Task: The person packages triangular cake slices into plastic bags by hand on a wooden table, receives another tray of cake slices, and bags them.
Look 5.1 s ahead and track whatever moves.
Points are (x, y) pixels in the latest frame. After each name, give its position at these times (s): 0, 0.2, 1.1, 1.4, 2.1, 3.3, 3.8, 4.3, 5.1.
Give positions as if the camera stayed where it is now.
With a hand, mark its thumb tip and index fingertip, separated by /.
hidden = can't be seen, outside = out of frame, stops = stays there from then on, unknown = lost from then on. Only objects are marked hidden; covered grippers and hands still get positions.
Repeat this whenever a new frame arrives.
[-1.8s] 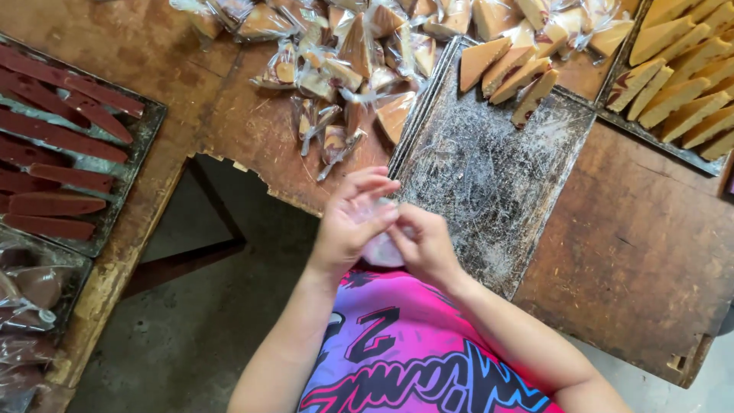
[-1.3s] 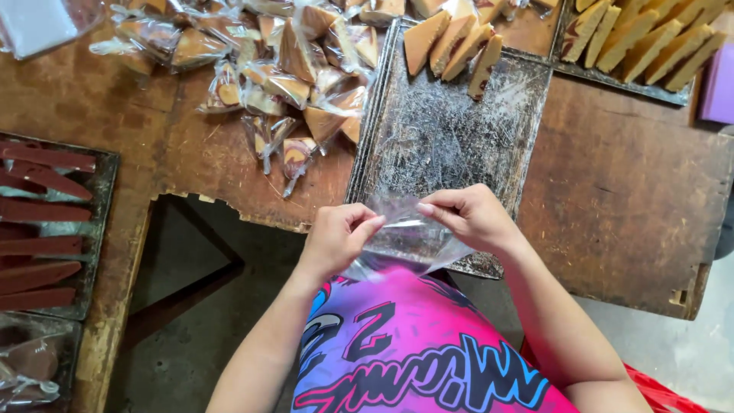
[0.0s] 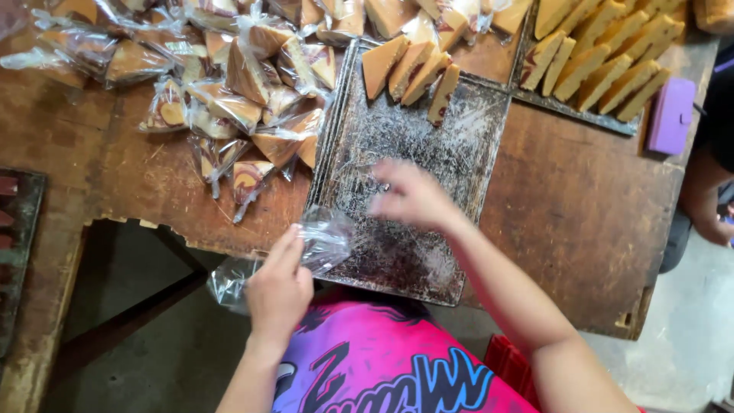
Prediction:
triangular cake slice: (444, 93) (450, 99) (368, 264) (377, 312) (368, 332) (335, 323) hidden hidden hidden
clear plastic bag: (300, 252) (315, 251) (357, 257) (381, 282) (370, 311) (343, 301) hidden hidden hidden
clear plastic bag: hidden hidden hidden hidden hidden hidden (322, 272) (389, 285) (358, 279)
left hand: (302, 266)/(309, 237) (303, 272)/(306, 242) (356, 266)/(362, 238) (347, 286)/(364, 250) (345, 277)/(354, 288) (336, 302)/(330, 293) (270, 252)/(267, 233) (351, 259)/(347, 267) (337, 261)/(328, 267)
right hand: (381, 201)/(386, 173) (442, 88)/(475, 57) (374, 285)/(393, 275) (393, 260)/(398, 254) (392, 269)/(384, 275) (333, 257)/(328, 265) (364, 249)/(361, 249) (399, 260)/(397, 253) (381, 271)/(381, 263)

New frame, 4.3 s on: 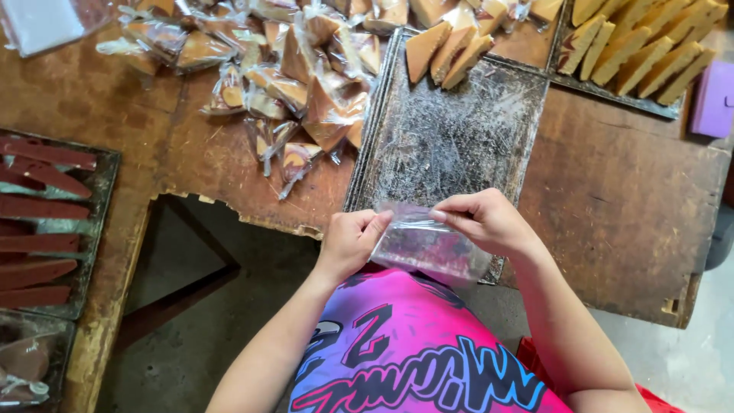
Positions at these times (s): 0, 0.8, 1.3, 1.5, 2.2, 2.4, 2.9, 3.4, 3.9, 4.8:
triangular cake slice: (467, 62) (467, 62) (467, 62) (467, 62) (467, 62) (460, 42) (462, 166) (430, 203) (421, 211) hidden
clear plastic bag: (424, 243) (397, 235) (373, 236) (362, 229) (326, 254) (323, 254) (417, 218) (421, 210) (414, 205) (409, 253)
left hand: (388, 218)/(383, 229) (379, 215)/(370, 220) (365, 246)/(376, 226) (400, 249)/(412, 232) (332, 259)/(323, 231) (334, 257)/(325, 232) (402, 225)/(411, 201) (412, 218)/(411, 185) (400, 214)/(395, 211) (405, 243)/(408, 224)
right hand: (436, 217)/(432, 213) (418, 228)/(416, 224) (411, 250)/(400, 212) (384, 224)/(371, 192) (406, 167)/(392, 138) (463, 18)/(478, 2) (474, 185)/(474, 156) (429, 241)/(446, 227) (421, 186)/(426, 182) (414, 259)/(410, 251)

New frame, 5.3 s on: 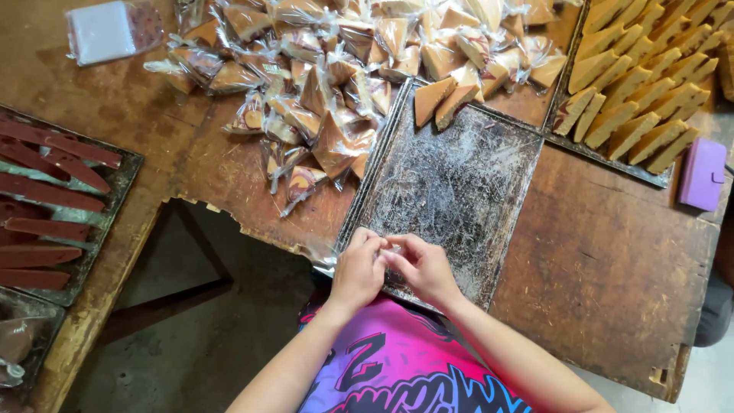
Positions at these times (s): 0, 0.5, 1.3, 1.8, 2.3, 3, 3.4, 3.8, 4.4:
triangular cake slice: (455, 103) (455, 103) (455, 103) (455, 103) (455, 103) (468, 95) (454, 155) (434, 241) (416, 279)
triangular cake slice: (431, 99) (431, 99) (431, 99) (431, 99) (431, 99) (448, 89) (446, 123) (444, 169) (444, 169)
clear plastic bag: (387, 262) (371, 262) hidden hidden hidden hidden hidden hidden hidden
clear plastic bag: hidden hidden (398, 272) (423, 273) (410, 234) (357, 225) (420, 235) (428, 247) (411, 260)
left hand: (390, 259)/(389, 250) (347, 260)/(342, 254) (372, 257)/(370, 236) (404, 272)/(402, 273) (386, 228)/(374, 239) (337, 241)/(340, 216) (403, 242)/(417, 222) (417, 247)/(436, 216) (384, 262)/(400, 238)
right hand: (391, 256)/(390, 245) (360, 229)/(358, 233) (400, 251)/(399, 251) (415, 248)/(412, 243) (439, 222)/(434, 230) (451, 99)/(454, 64) (453, 177)/(467, 155) (431, 264)/(433, 232) (426, 238)/(420, 226)

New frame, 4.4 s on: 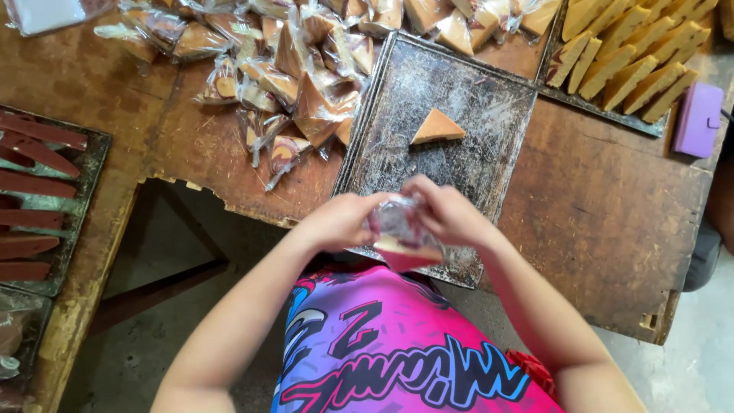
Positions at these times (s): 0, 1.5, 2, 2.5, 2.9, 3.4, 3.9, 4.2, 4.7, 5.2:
triangular cake slice: (407, 251) hidden (365, 253) hidden hidden hidden hidden hidden hidden hidden
clear plastic bag: (403, 232) (380, 228) (363, 244) hidden hidden hidden hidden hidden hidden hidden
printed pack of plastic bags: (52, 11) (52, 11) (52, 11) (52, 11) outside (98, 42) (61, 90) (152, 202) (215, 212) (224, 258)
printed pack of plastic bags: hidden hidden hidden hidden hidden (97, 65) (105, 101) stops
left hand: (374, 235)/(390, 210) (380, 227)/(378, 222) (353, 240)/(350, 234) (238, 181)/(229, 140) (162, 37)/(154, 22) (124, 57)/(111, 49) (44, 101)/(53, 102) (136, 204)/(159, 185) (186, 185)/(205, 179) (223, 254)/(243, 243)
right hand: (417, 209)/(410, 197) (384, 224)/(379, 217) (361, 219)/(361, 227) (360, 224)/(350, 200) (359, 271)/(369, 263) (318, 274)/(328, 268) (278, 214)/(296, 180) (206, 221)/(210, 203) (275, 218)/(267, 213) (281, 261)/(281, 258)

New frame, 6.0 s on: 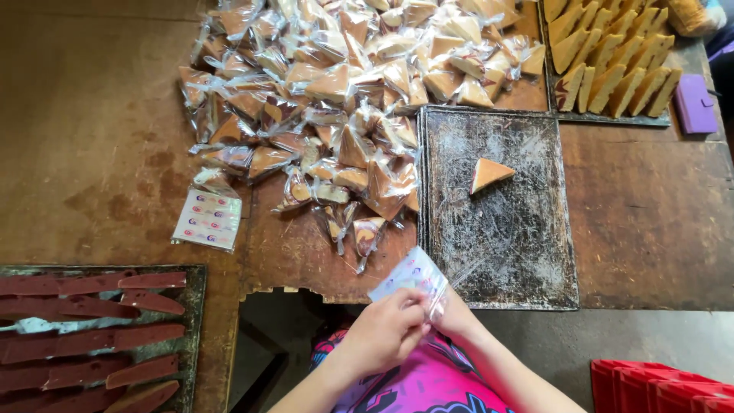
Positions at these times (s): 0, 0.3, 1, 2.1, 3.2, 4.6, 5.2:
clear plastic bag: hidden hidden hidden hidden (311, 259) (500, 251) (487, 293)
printed pack of plastic bags: (413, 285) (408, 280) (395, 289) (257, 291) (224, 224) (331, 227) (331, 227)
left hand: (425, 330)/(423, 323) (388, 313)/(398, 298) (392, 306)/(383, 303) (264, 339)/(262, 345) (258, 213)/(290, 206) (491, 218)/(494, 257) (491, 241)/(481, 243)
right hand: (412, 305)/(410, 280) (409, 292)/(400, 294) (397, 299)/(391, 295) (285, 290)/(280, 280) (323, 264)/(325, 256) (495, 218)/(490, 244) (490, 247)/(471, 244)

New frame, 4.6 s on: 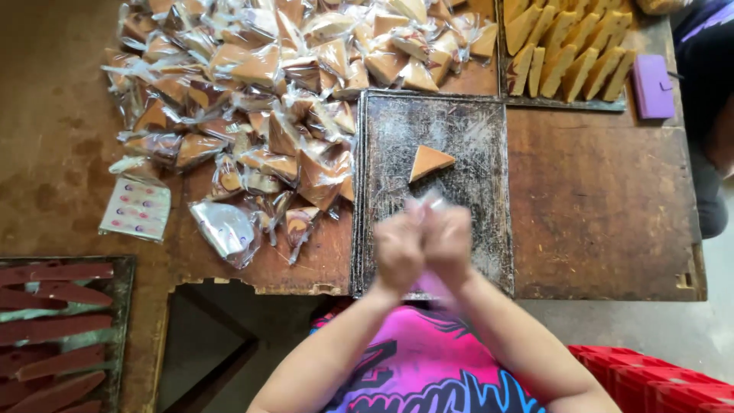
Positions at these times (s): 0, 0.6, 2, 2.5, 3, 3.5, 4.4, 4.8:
triangular cake slice: (429, 162) (429, 162) (429, 162) (429, 162) (436, 148) (463, 201) (446, 281) (438, 209)
clear plastic bag: (425, 241) (414, 284) (424, 251) (424, 263) (385, 282) (432, 244) (439, 266) (450, 233)
left hand: (410, 208)/(419, 247) (413, 231)/(406, 232) (401, 236)/(398, 237) (428, 270)/(435, 245) (386, 303)/(374, 270) (422, 254)/(425, 231) (422, 284)/(424, 249) (446, 266)/(448, 268)
right hand: (423, 207)/(422, 232) (423, 236)/(407, 232) (449, 253)/(447, 239) (455, 288)/(432, 267) (460, 136)/(470, 132) (483, 215)/(488, 202) (455, 256)/(466, 251) (479, 258)/(462, 256)

